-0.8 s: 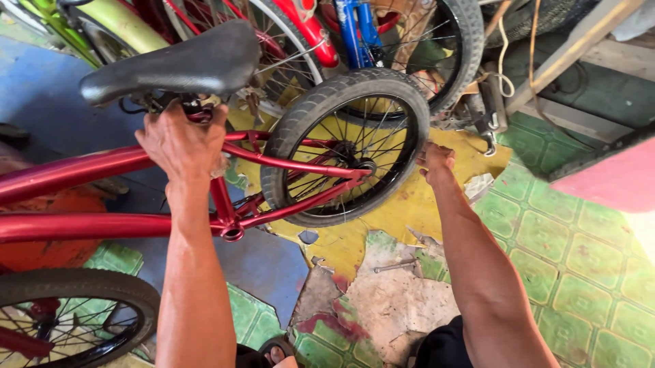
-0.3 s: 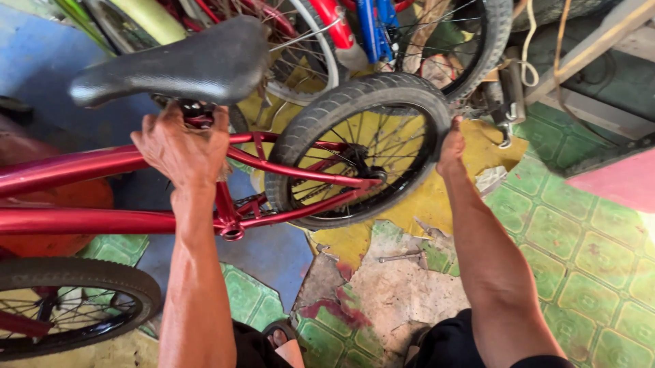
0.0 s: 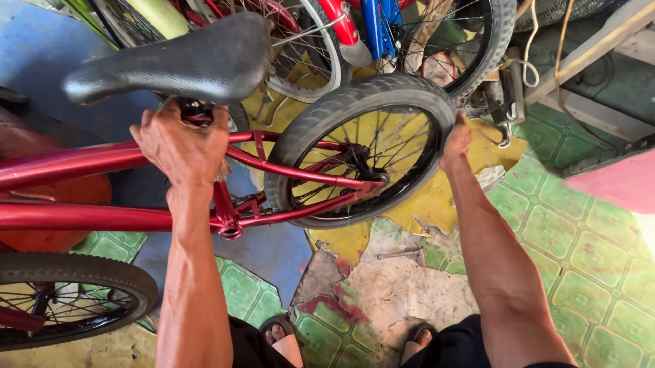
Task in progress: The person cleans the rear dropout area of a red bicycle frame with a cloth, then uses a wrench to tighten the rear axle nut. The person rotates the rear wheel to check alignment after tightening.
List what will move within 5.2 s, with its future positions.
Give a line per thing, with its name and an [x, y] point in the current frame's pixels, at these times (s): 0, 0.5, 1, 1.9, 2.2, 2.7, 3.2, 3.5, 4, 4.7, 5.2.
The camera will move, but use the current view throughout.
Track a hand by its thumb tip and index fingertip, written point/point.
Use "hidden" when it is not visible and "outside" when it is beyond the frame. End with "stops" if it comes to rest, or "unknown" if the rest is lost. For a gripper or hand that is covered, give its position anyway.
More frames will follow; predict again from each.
red bicycle: [221, 191] [206, 189] [211, 189] [213, 192] [214, 195] [216, 199] [216, 196] [216, 195] [212, 196] [201, 191] [211, 190]
black rear bicycle wheel: [360, 150] [362, 139] [348, 143] [352, 142] [351, 140] [352, 139] [354, 140] [347, 143] [344, 145] [361, 124] [353, 135]
small brownish cloth: [223, 169] [204, 166] [214, 167] [213, 166] [215, 165] [218, 167] [219, 169] [217, 168] [214, 169] [194, 162] [210, 164]
left hand: [218, 108]/[199, 114] [193, 97]/[173, 103] [207, 103]/[189, 109] [234, 117]/[172, 100] [221, 112]/[161, 112] [223, 110]/[166, 105] [226, 103]/[185, 110] [214, 96]/[195, 103] [215, 100]/[196, 99] [185, 89]/[167, 89] [203, 97]/[188, 100]
right hand: [465, 103]/[449, 103] [468, 46]/[462, 89] [440, 63]/[431, 96] [458, 87]/[449, 110] [459, 101]/[452, 112] [451, 104]/[452, 113] [455, 80]/[445, 103] [416, 70]/[413, 62] [362, 97]/[382, 62] [464, 109]/[455, 109] [434, 106]/[440, 102]

